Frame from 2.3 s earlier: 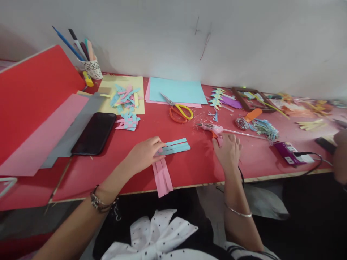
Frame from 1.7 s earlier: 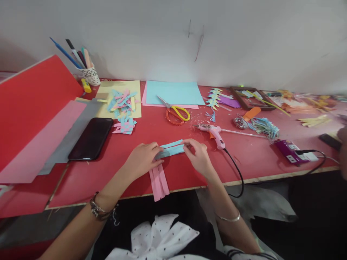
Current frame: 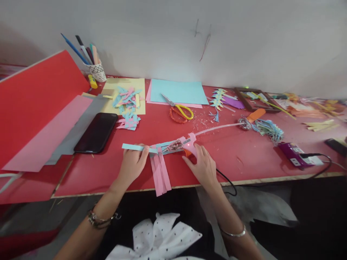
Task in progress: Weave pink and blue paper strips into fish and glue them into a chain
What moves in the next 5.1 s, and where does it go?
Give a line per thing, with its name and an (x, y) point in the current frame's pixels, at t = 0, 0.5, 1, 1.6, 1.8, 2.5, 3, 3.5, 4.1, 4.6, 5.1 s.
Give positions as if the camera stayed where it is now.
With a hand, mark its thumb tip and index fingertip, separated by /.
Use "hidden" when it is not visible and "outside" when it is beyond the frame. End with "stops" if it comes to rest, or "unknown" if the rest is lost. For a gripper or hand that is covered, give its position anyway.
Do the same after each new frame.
pink hot glue gun: (187, 145) (184, 146) (188, 145) (201, 144) (207, 144) (216, 143) (218, 133) stops
left hand: (147, 146)/(150, 155) (147, 146)/(151, 156) (148, 147)/(150, 154) (148, 147)/(150, 154) (148, 147)/(150, 154) (148, 147)/(150, 154) (148, 147)/(154, 154) (155, 153)/(159, 156) stops
right hand: (185, 154)/(192, 145) (184, 155)/(188, 145) (190, 154)/(192, 146) (204, 152)/(204, 146) (209, 153)/(210, 146) (218, 152)/(218, 146) (214, 140)/(219, 134) (179, 138)/(176, 132) (186, 145)/(181, 143) (186, 147)/(181, 144) (166, 161)/(162, 154)

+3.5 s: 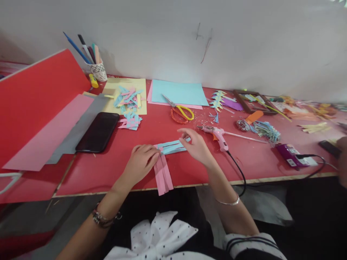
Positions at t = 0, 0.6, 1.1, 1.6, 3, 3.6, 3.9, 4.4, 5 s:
woven pink and blue paper strips: (162, 156) (163, 156) (162, 156) (162, 157) (163, 156) (161, 155) (165, 147) (160, 160) (165, 148)
left hand: (157, 153)/(161, 156) (156, 154)/(160, 157) (156, 155)/(160, 156) (156, 154)/(160, 157) (159, 151)/(154, 154) (157, 145)/(157, 150) (157, 140)/(155, 145) (153, 158)/(148, 148) (157, 147)/(159, 135)
right hand: (181, 138)/(177, 133) (187, 145)/(182, 143) (187, 147)/(182, 144) (167, 161)/(163, 154) (197, 155)/(192, 153) (197, 155)/(191, 155) (198, 156)/(191, 154) (189, 156)/(185, 152) (176, 149)/(179, 147)

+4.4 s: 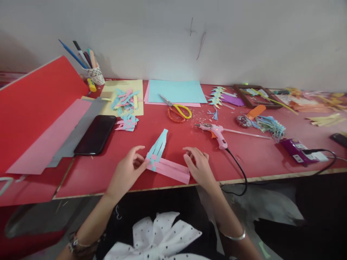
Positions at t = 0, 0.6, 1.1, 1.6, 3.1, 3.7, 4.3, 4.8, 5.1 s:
woven pink and blue paper strips: (156, 160) (160, 148) (158, 148) (148, 151) (155, 151) stops
pink hot glue gun: (217, 132) (217, 132) (217, 132) (217, 132) (217, 132) (217, 132) (216, 131) (205, 134) (185, 143)
left hand: (148, 158)/(144, 149) (151, 147)/(153, 135) (148, 149)/(143, 132) (140, 153)/(136, 142) (154, 159)/(154, 156) (161, 159)/(154, 154) (146, 150)/(148, 156) (145, 152)/(148, 158) (140, 149)/(147, 152)
right hand: (185, 155)/(181, 152) (171, 148)/(175, 146) (159, 133)/(156, 136) (164, 138)/(164, 132) (181, 148)/(181, 143) (180, 144)/(177, 131) (213, 138)/(217, 136) (205, 144)/(209, 136) (180, 155)/(188, 145)

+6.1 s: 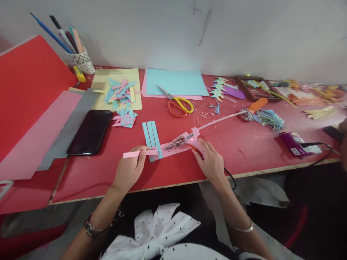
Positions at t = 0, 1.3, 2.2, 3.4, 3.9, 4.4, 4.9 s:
pink hot glue gun: (191, 139) (223, 134) (186, 140) (225, 133) (218, 128) stops
left hand: (144, 149)/(149, 152) (144, 148)/(150, 152) (143, 148)/(151, 152) (143, 149)/(149, 152) (148, 151)/(152, 152) (162, 155)/(162, 149) (156, 159)/(159, 155)
right hand: (194, 149)/(196, 141) (221, 145)/(225, 135) (189, 150)/(191, 140) (225, 144)/(229, 134) (209, 134)/(216, 127) (175, 143)/(172, 141) (186, 141)/(181, 143)

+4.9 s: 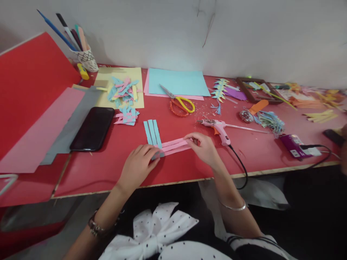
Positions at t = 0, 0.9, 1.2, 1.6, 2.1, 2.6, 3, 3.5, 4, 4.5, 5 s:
left hand: (157, 157)/(160, 153) (155, 156)/(162, 153) (151, 159)/(163, 156) (155, 160)/(161, 154) (153, 159)/(158, 154) (153, 159)/(159, 155) (153, 159)/(158, 155) (153, 159)/(159, 156) (153, 159)/(159, 156) (158, 150)/(148, 137) (154, 152)/(147, 141)
right hand: (188, 140)/(183, 141) (187, 140)/(183, 143) (187, 140)/(183, 143) (188, 138)/(184, 139) (172, 157)/(161, 152) (188, 151)/(178, 146) (185, 153)/(177, 145) (193, 149)/(187, 143) (218, 138)/(215, 139) (223, 133)/(222, 135) (223, 136)/(220, 137)

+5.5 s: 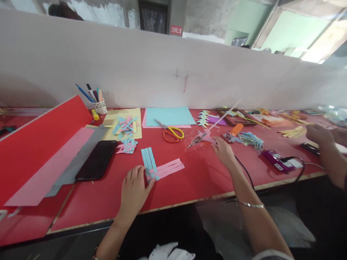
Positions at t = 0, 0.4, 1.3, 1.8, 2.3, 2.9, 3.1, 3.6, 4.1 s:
woven pink and blue paper strips: (155, 170) (154, 170) (154, 171) (155, 170) (155, 170) (155, 173) (153, 173) (152, 167) (152, 150)
left hand: (148, 176)/(146, 170) (149, 177)/(146, 171) (140, 159)/(140, 156) (144, 145)/(145, 146) (147, 152)/(144, 149) (147, 155)/(145, 153) (145, 149)/(144, 148) (140, 142)/(137, 136) (152, 152)/(150, 159)
right hand: (213, 145)/(209, 140) (207, 139)/(204, 137) (155, 165)/(157, 164) (178, 137)/(179, 140) (206, 142)/(206, 143) (174, 148)/(175, 146) (153, 171)/(154, 160) (154, 168)/(158, 167) (155, 147)/(156, 149)

